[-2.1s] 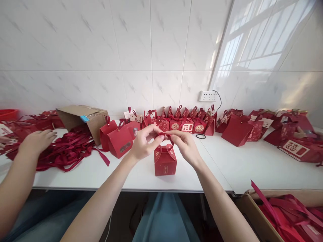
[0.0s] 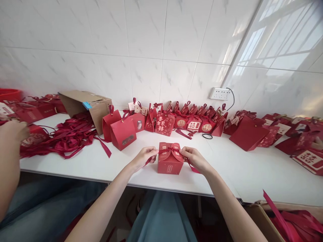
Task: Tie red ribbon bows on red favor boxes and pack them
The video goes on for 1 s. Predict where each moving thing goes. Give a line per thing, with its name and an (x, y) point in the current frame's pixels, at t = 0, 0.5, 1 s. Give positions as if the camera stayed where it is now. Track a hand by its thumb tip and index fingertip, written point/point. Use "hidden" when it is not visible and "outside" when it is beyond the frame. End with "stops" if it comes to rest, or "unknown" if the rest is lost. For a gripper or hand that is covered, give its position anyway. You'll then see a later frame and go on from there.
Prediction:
left hand: (161, 150)/(152, 157) (158, 154)/(156, 163) (154, 152)/(154, 162)

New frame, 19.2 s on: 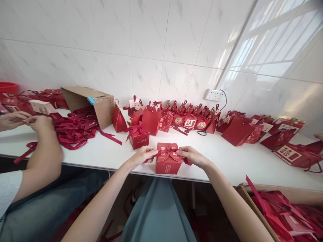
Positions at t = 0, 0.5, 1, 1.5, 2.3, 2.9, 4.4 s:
red favor box with gold lettering: (168, 159) (166, 163) (165, 164) (166, 162) (166, 164) (167, 165) (167, 167)
left hand: (160, 151)/(154, 156) (157, 152)/(150, 160) (155, 154)/(148, 160) (158, 152)/(152, 159) (160, 149)/(158, 153) (166, 147)/(167, 153) (160, 151)/(163, 150)
right hand: (175, 149)/(181, 157) (178, 149)/(183, 159) (177, 155)/(178, 164) (177, 153)/(178, 161) (169, 152)/(166, 154) (169, 149)/(164, 150) (167, 151)/(171, 150)

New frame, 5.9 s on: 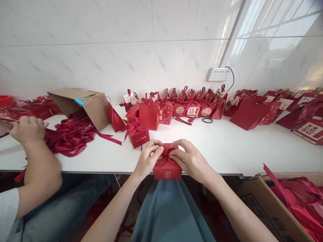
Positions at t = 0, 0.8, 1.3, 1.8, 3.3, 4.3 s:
left hand: (162, 147)/(162, 157) (159, 157)/(160, 161) (157, 153)/(156, 161) (158, 156)/(155, 157) (160, 158)/(171, 157) (161, 154)/(155, 161)
right hand: (173, 154)/(169, 156) (175, 154)/(182, 163) (179, 152)/(184, 161) (167, 144)/(171, 148) (176, 136)/(180, 141) (175, 155)/(184, 164)

